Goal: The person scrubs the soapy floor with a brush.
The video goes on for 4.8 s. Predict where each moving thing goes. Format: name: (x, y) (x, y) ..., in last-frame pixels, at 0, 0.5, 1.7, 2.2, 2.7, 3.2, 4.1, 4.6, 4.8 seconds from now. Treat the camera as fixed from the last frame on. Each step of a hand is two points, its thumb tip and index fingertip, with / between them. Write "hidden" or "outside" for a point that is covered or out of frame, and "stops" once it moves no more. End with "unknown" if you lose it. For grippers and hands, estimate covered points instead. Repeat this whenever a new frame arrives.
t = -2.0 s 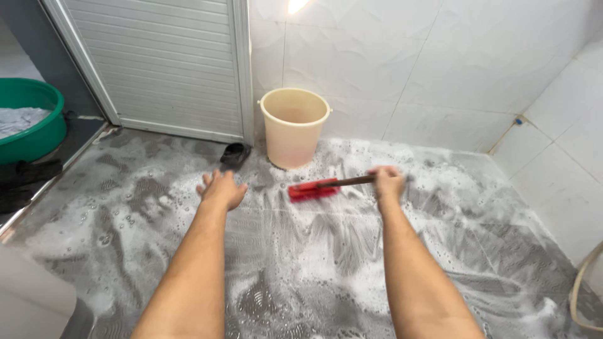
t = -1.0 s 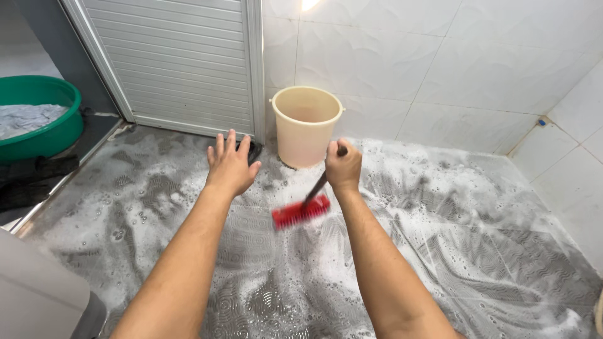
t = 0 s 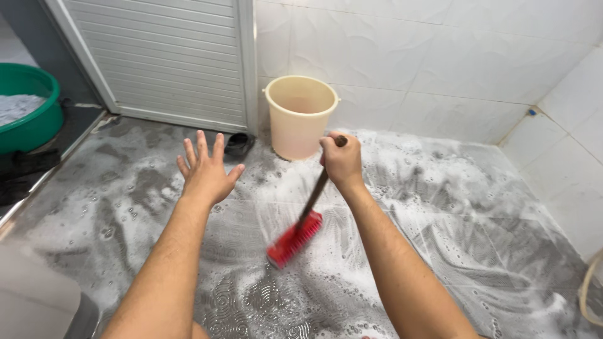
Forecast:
red scrub brush with brown handle: (298, 233) (264, 169) (242, 186) (235, 194) (164, 186) (153, 184) (137, 138) (156, 143) (170, 142)
left hand: (242, 167)/(219, 135) (235, 174)/(212, 144) (249, 194)/(237, 156) (244, 176)/(238, 167) (155, 163)/(145, 170) (137, 142)/(135, 146) (152, 146)/(147, 147) (151, 146)/(150, 154) (162, 135)/(158, 136)
right hand: (322, 141)/(320, 153) (301, 176)/(305, 184) (268, 186)/(270, 192) (228, 173)/(250, 139) (287, 121)/(302, 108) (304, 123)/(310, 124) (320, 140)/(327, 120) (361, 179)/(367, 145) (361, 195)/(369, 159)

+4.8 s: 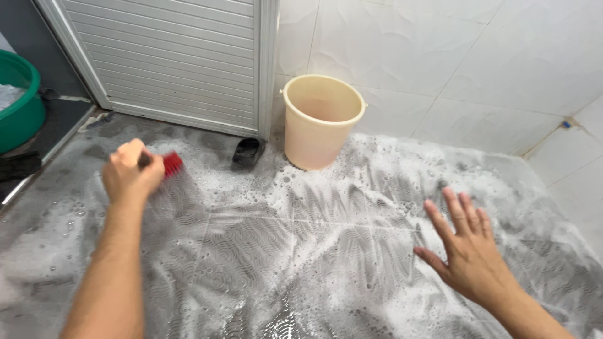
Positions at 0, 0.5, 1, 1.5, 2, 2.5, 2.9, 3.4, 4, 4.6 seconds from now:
red scrub brush with brown handle: (164, 164) (131, 161) (152, 148) (172, 135) (138, 134) (29, 201) (118, 178) (127, 182) (166, 211) (179, 244)
left hand: (154, 156)/(149, 156) (165, 180)/(159, 180) (169, 153)/(169, 158) (190, 152)/(185, 152) (134, 149)/(133, 153) (74, 155)/(70, 166) (100, 180)/(99, 188) (98, 181)/(101, 188) (128, 203)/(126, 210) (156, 244)/(150, 250)
right hand: (417, 248)/(428, 202) (403, 253)/(407, 210) (386, 249)/(387, 214) (384, 245)/(384, 218) (384, 243)/(384, 221) (367, 239)/(370, 224) (368, 230)/(369, 208) (384, 221)/(388, 202) (442, 213)/(458, 162) (417, 245)/(430, 207)

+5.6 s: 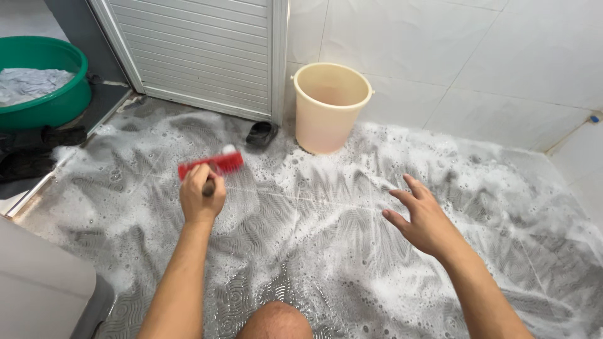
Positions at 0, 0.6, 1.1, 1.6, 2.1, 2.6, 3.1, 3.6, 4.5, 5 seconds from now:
red scrub brush with brown handle: (211, 166) (141, 178) (69, 193) (153, 158) (216, 152) (309, 205) (407, 197) (432, 242) (440, 191) (441, 178)
left hand: (217, 175)/(214, 177) (161, 191)/(159, 193) (124, 206)/(119, 211) (180, 181)/(177, 184) (223, 160)/(219, 165) (373, 182)/(362, 177) (418, 209)/(398, 171) (364, 191)/(339, 173) (354, 193)/(333, 171) (346, 190)/(328, 169)
right hand: (384, 214)/(391, 194) (369, 213)/(374, 195) (366, 216)/(371, 198) (365, 211)/(371, 196) (376, 209)/(381, 197) (380, 205)/(384, 166) (410, 191)/(409, 181) (473, 193)/(471, 210) (453, 203)/(459, 211) (447, 200)/(456, 207)

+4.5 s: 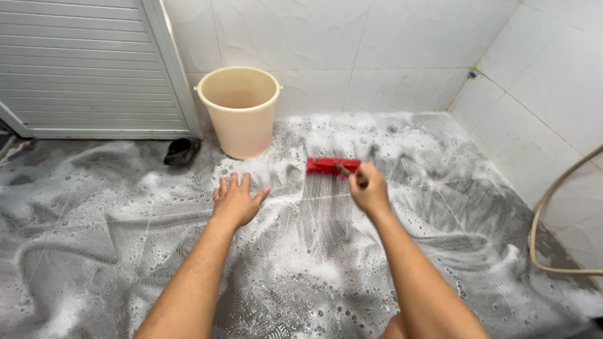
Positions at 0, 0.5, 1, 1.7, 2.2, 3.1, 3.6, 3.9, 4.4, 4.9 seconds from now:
red scrub brush with brown handle: (337, 168) (338, 156) (316, 179) (295, 165) (274, 162) (258, 197) (234, 207) (262, 199) (315, 189) (324, 182)
left hand: (267, 189)/(246, 173) (260, 188)/(241, 173) (251, 189)/(231, 175) (243, 189)/(221, 170) (238, 187)/(218, 170) (227, 185)/(205, 168) (219, 186)/(198, 168) (223, 186)/(197, 161) (223, 184)/(195, 158) (228, 185)/(204, 156)
right hand: (352, 176)/(356, 181) (347, 174)/(355, 179) (333, 168)/(336, 176) (311, 181)/(317, 188) (289, 189)/(294, 194) (275, 181)/(285, 193) (256, 186)/(266, 199) (281, 189)/(283, 193) (335, 162)/(339, 171) (353, 168)/(357, 178)

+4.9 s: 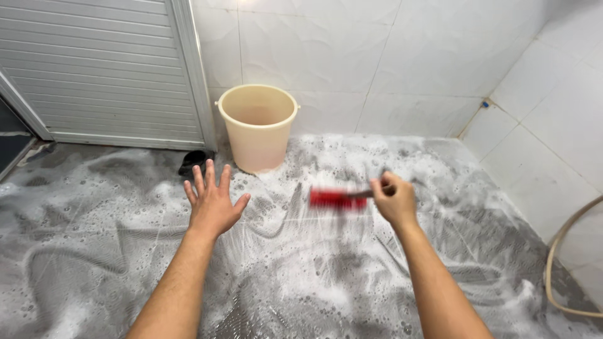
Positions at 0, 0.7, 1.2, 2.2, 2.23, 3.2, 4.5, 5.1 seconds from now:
red scrub brush with brown handle: (343, 198) (366, 236) (390, 240) (378, 191) (376, 200) (349, 176) (299, 203) (308, 212)
left hand: (248, 196)/(225, 165) (264, 192)/(245, 160) (271, 194)/(254, 163) (279, 198)/(264, 167) (277, 198)/(263, 168) (277, 197)/(262, 165) (255, 196)/(236, 168) (255, 198)/(238, 171)
right hand: (373, 185)/(377, 196) (410, 184)/(417, 198) (435, 179)/(436, 195) (406, 188)/(407, 195) (410, 185)/(412, 194) (380, 181)/(386, 192) (344, 167)/(346, 182) (337, 174)/(340, 187)

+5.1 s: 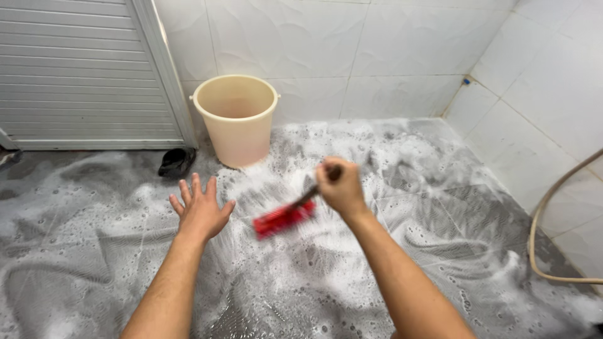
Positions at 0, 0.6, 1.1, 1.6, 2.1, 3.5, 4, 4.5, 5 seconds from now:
red scrub brush with brown handle: (289, 213) (328, 197) (334, 196) (337, 175) (330, 167) (367, 140) (399, 146) (401, 167) (420, 195)
left hand: (234, 202)/(213, 176) (241, 205)/(223, 180) (239, 204)/(223, 182) (239, 199)/(222, 176) (240, 200)/(225, 179) (284, 201)/(272, 177) (280, 202)/(271, 180) stops
right hand: (316, 171)/(320, 184) (375, 153)/(374, 167) (382, 133)/(380, 146) (372, 137)/(374, 147) (370, 131)/(369, 138) (388, 159)/(390, 167) (403, 164)/(408, 169) (431, 151)/(433, 162) (454, 149)/(454, 160)

